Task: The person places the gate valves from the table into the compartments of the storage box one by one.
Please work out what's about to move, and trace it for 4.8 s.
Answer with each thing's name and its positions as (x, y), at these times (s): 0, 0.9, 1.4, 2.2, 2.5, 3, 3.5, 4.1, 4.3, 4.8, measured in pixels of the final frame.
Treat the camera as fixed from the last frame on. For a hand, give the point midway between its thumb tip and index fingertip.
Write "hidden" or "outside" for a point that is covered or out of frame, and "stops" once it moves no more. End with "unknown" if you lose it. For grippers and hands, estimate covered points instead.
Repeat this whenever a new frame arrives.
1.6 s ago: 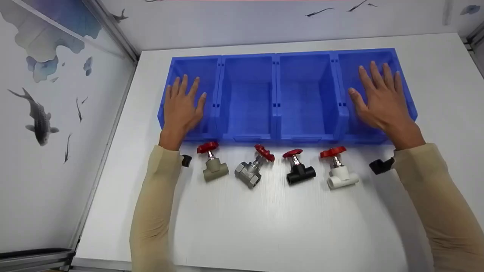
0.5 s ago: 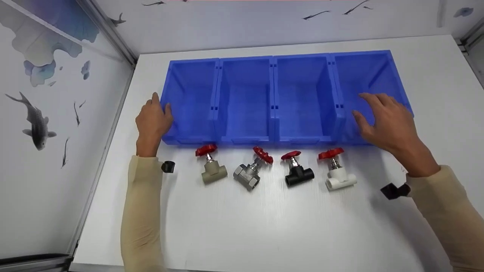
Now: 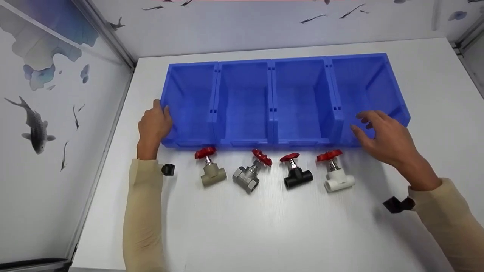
right hand: (357, 125) (345, 159) (336, 166) (331, 169) (330, 169) (331, 167) (330, 169) (330, 170) (329, 167) (327, 165)

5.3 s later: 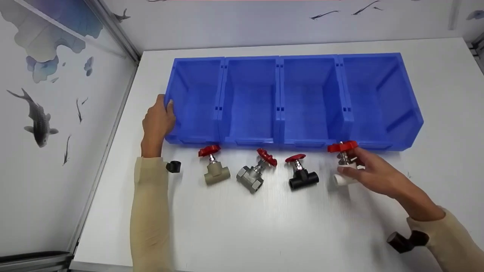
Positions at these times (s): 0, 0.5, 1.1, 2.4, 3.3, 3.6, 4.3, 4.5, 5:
white gate valve with red handwheel: (346, 165) (353, 158) (365, 146) (377, 120) (374, 112) (372, 111) (368, 109) stops
right hand: (340, 164) (348, 158) (359, 145) (370, 115) (369, 106) (366, 106) (364, 105) (361, 105) (358, 106)

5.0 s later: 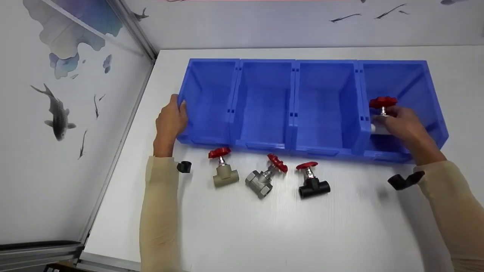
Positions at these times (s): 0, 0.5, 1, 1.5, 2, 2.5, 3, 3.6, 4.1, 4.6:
right hand: (376, 115) (375, 113) (378, 111) (377, 111) (376, 113) (380, 111) (384, 110) (386, 109) (382, 112) (379, 114)

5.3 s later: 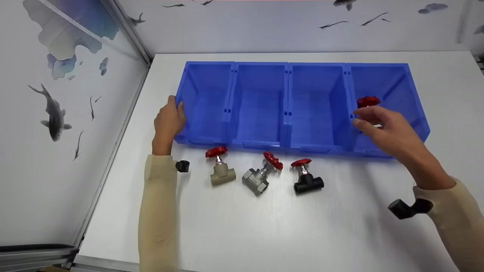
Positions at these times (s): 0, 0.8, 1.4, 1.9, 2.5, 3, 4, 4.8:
right hand: (356, 119) (343, 137) (328, 152) (318, 163) (313, 168) (306, 172) (303, 176) (301, 176)

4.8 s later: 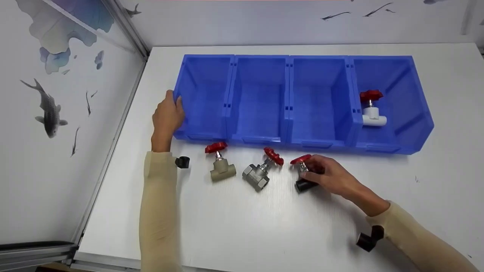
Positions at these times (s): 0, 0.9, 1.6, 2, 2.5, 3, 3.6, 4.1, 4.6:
black gate valve with red handwheel: (306, 174) (310, 167) (312, 158) (315, 151) (316, 143) (318, 138) (317, 132) (316, 126) (316, 121)
right hand: (303, 172) (308, 165) (311, 157) (313, 149) (314, 140) (315, 135) (315, 129) (314, 123) (314, 117)

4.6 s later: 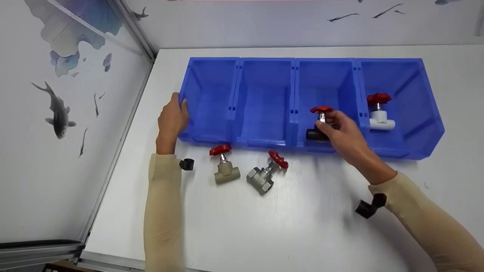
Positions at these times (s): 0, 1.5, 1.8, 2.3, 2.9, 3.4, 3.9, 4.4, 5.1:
black gate valve with red handwheel: (321, 125) (320, 112) (320, 110) stops
right hand: (320, 121) (320, 108) stops

